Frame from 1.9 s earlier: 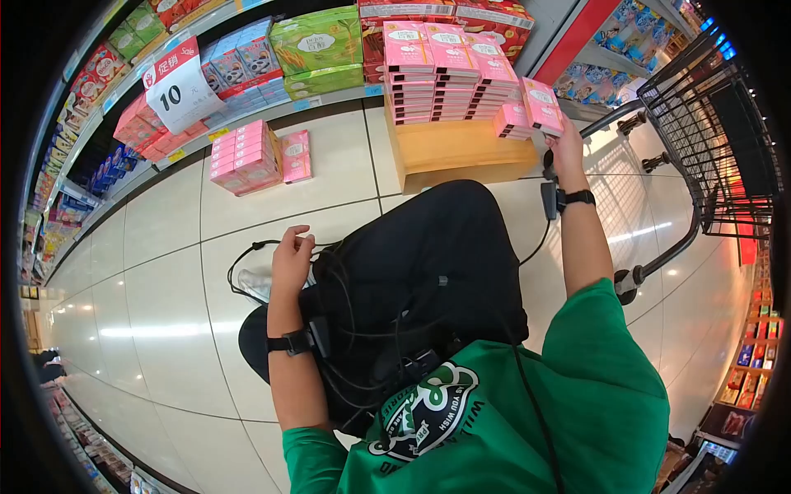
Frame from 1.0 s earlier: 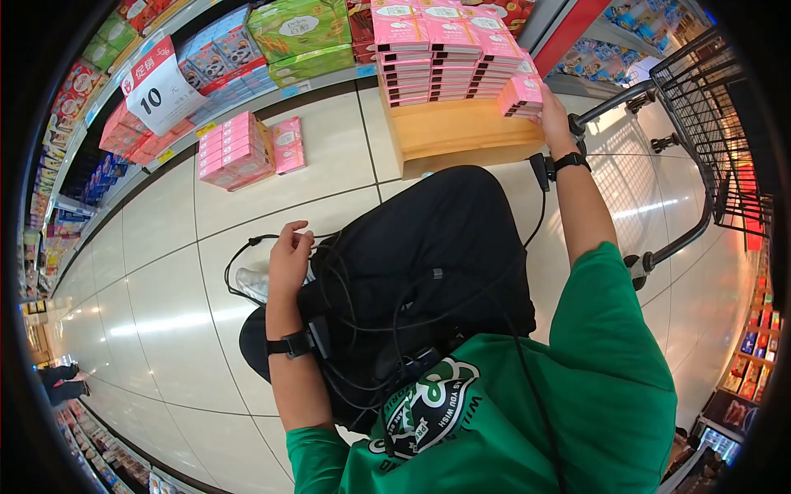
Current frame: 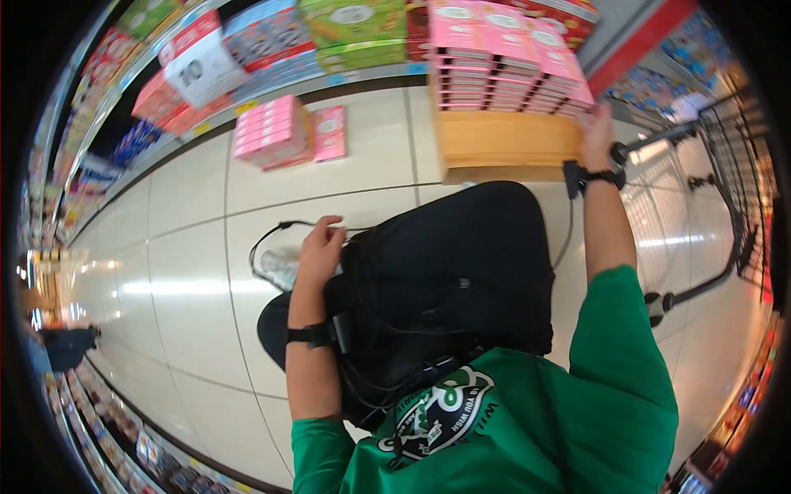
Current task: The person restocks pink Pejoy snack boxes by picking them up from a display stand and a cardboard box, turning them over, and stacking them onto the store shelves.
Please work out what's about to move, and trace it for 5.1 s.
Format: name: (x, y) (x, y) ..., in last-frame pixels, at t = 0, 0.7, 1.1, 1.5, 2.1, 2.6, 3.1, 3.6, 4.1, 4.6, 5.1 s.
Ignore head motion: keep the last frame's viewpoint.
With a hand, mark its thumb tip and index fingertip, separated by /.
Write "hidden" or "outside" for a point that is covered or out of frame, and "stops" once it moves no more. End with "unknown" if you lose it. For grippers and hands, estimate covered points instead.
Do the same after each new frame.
pink Pejoy snack box: (329, 133) (329, 133) (326, 133) (316, 133) (573, 28) (550, 43) stops
pink Pejoy snack box: hidden hidden hidden hidden hidden hidden hidden (251, 140) (272, 118) (323, 179) (330, 161)
left hand: (343, 230)/(341, 222) (336, 228)/(332, 217) (342, 224)/(339, 211) (343, 225)/(340, 214) (337, 234)/(334, 222) (337, 235)/(333, 224) (311, 212)/(306, 202) (286, 148)/(281, 130) (252, 141)/(249, 127) (277, 187)/(270, 173) (275, 163)/(283, 143)
right hand: (604, 104)/(593, 102) (334, 140)/(341, 150) (333, 139)/(337, 144) (322, 121)/(330, 121) (604, 67)/(594, 52) (581, 67)/(575, 64) (491, 65)/(478, 64) (400, 80)/(390, 84) (393, 83)/(385, 90) (358, 150)/(320, 163) (353, 200)/(322, 186)

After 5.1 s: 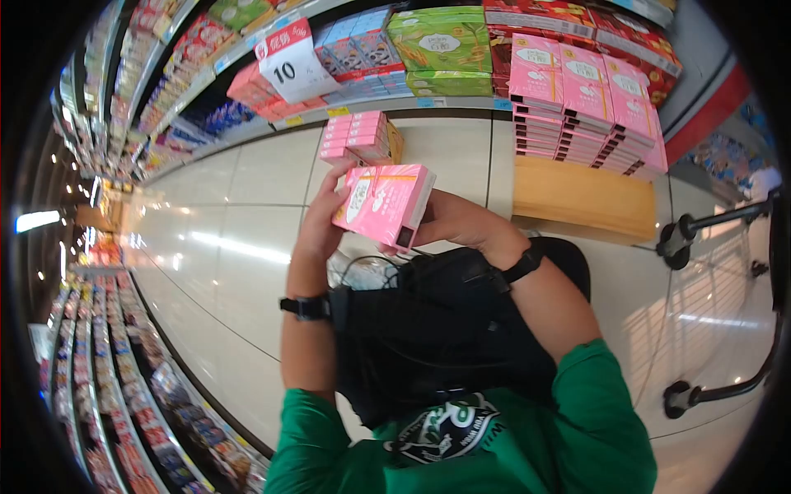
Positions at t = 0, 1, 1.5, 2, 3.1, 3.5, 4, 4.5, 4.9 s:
pink Pejoy snack box: (384, 204) (399, 176) (711, 133) (658, 149) (651, 137) (651, 137) hidden hidden hidden
pink Pejoy snack box: hidden hidden hidden (346, 159) (357, 199) (379, 197) (679, 124) (664, 135) (662, 132)
left hand: (345, 186)/(357, 167) (310, 160)/(305, 126) (349, 157)/(340, 137) (338, 179)/(330, 151) (336, 158)/(358, 159) (367, 161)/(385, 165) (348, 154)/(342, 134) (340, 174)/(330, 147) (329, 175)/(327, 159)
right hand: (402, 238)/(381, 217) (427, 174)/(423, 159) (716, 176)/(718, 163) (672, 171)/(668, 163) (383, 221)/(372, 175) (407, 213)/(395, 177) (709, 166)/(705, 142) (676, 168)/(673, 161) (688, 191)/(682, 179)

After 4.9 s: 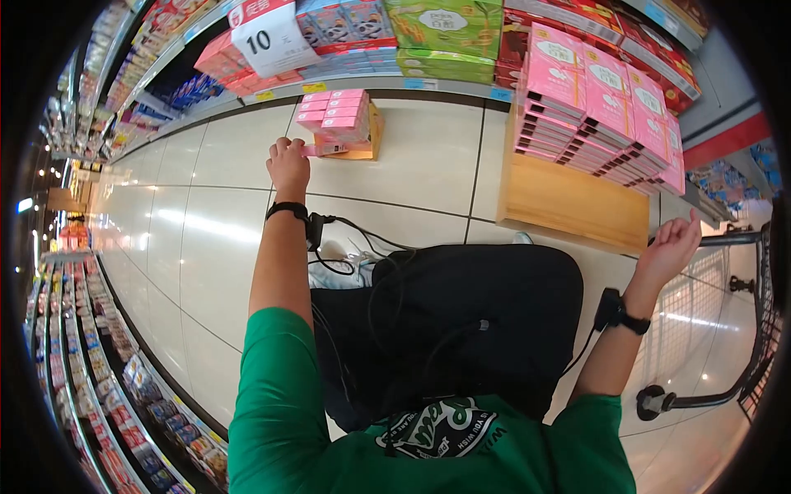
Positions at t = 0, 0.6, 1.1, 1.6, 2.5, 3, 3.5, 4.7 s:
pink Pejoy snack box: (321, 148) (296, 178) (411, 193) (735, 197) (685, 158) (685, 158) (685, 158) hidden
pink Pejoy snack box: hidden hidden hidden hidden (341, 148) (308, 192) (376, 198) (684, 142)
left hand: (301, 159)/(300, 141) (274, 149)/(294, 148) (354, 139)/(369, 136) (339, 156)/(335, 119) (335, 157)/(330, 141) (268, 178)/(291, 172) (333, 162)/(352, 160) unknown
right hand: (695, 222)/(690, 207) (457, 203)/(447, 164) (455, 230)/(442, 184) (720, 238)/(728, 225) (671, 241)/(668, 225) (392, 181)/(382, 146) (434, 188)/(399, 172) (697, 175)/(692, 170)

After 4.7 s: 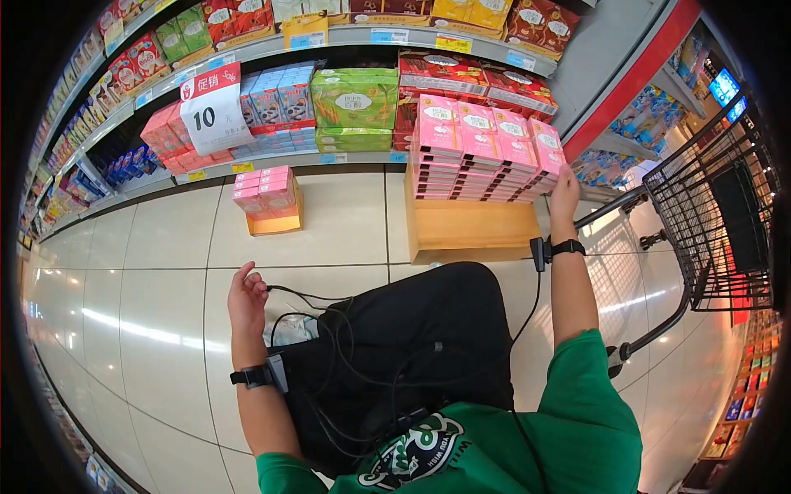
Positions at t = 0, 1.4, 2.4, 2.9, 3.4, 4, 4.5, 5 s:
pink Pejoy snack box: hidden (265, 216) (286, 264) (292, 269) (528, 106) (483, 131) (437, 120) (445, 120)
right hand: (563, 167)/(561, 167) (282, 215)/(274, 200) (303, 226)/(299, 235) (313, 265)/(318, 247) (562, 133)/(542, 126) (459, 140)/(467, 130) (413, 174)/(437, 152) (434, 148)/(443, 132)

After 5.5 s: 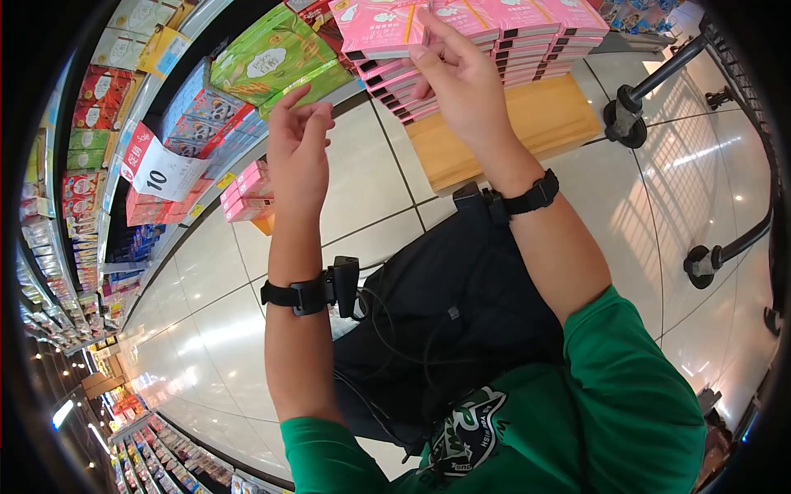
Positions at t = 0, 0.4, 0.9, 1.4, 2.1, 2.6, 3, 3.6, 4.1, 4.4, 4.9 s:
pink Pejoy snack box: hidden hidden hidden (258, 212) (254, 228) (285, 239) (274, 175) outside outside stops
pink Pejoy snack box: hidden hidden hidden hidden hidden hidden hidden hidden (245, 203) (254, 215) (223, 263)
left hand: (324, 107)/(310, 89) (369, 74)/(352, 47) (249, 156)/(236, 145) (252, 226)/(235, 210) (186, 223)/(205, 205) (222, 211)/(248, 192) (176, 207)/(197, 182) (236, 227)/(228, 223) (249, 215)/(226, 200) (247, 231)/(237, 226) (181, 256)/(194, 237)
right hand: (414, 52)/(419, 20) (420, 45)/(420, 20) (316, 187)/(311, 174) (336, 211)/(334, 202) (310, 176)/(309, 167) (315, 161)/(304, 179) (332, 185)/(317, 181) (465, 10)/outside (320, 182)/(305, 154) (330, 156)/(323, 140) (339, 174)/(335, 163)

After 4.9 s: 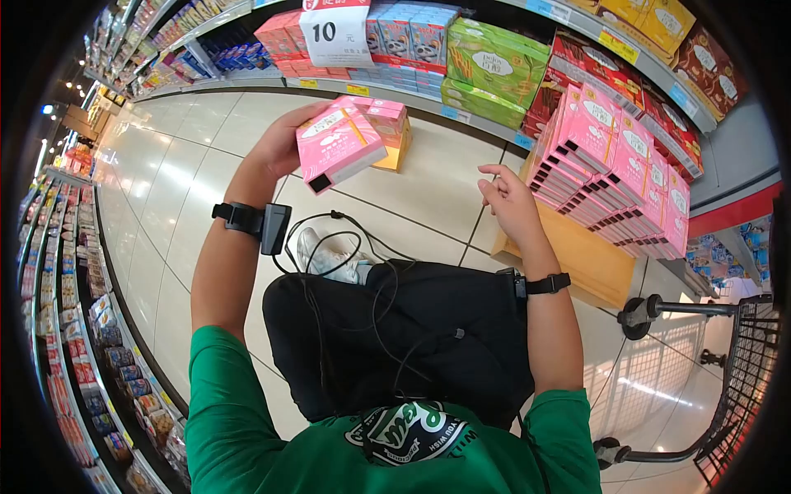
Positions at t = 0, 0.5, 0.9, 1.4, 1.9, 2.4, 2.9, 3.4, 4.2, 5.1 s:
pink Pejoy snack box: (339, 144) (407, 152) (592, 132) (663, 183) stops
pink Pejoy snack box: hidden hidden hidden (372, 126) (376, 133) (341, 129) (380, 174) (610, 135) (628, 142) (628, 142)
pink Pejoy snack box: hidden hidden hidden hidden hidden hidden hidden (375, 119) (371, 124) (389, 155)
left hand: (322, 104)/(341, 104) (372, 102)/(383, 97) (412, 81)/(423, 74) (371, 141)/(372, 112) (370, 142)/(372, 126) (337, 90)/(359, 94) (380, 129)/(414, 142) (371, 121)/(364, 110) (355, 120)/(354, 110) (374, 96)/(405, 109)
right hand: (480, 184)/(479, 174) (483, 201)/(453, 194) (615, 195)/(606, 180) (663, 212)/(648, 224) (551, 197)/(548, 208) (469, 199)/(465, 188) (433, 231)/(419, 195) (637, 182)/(639, 169) (532, 165)/(532, 156) (504, 180)/(501, 176)

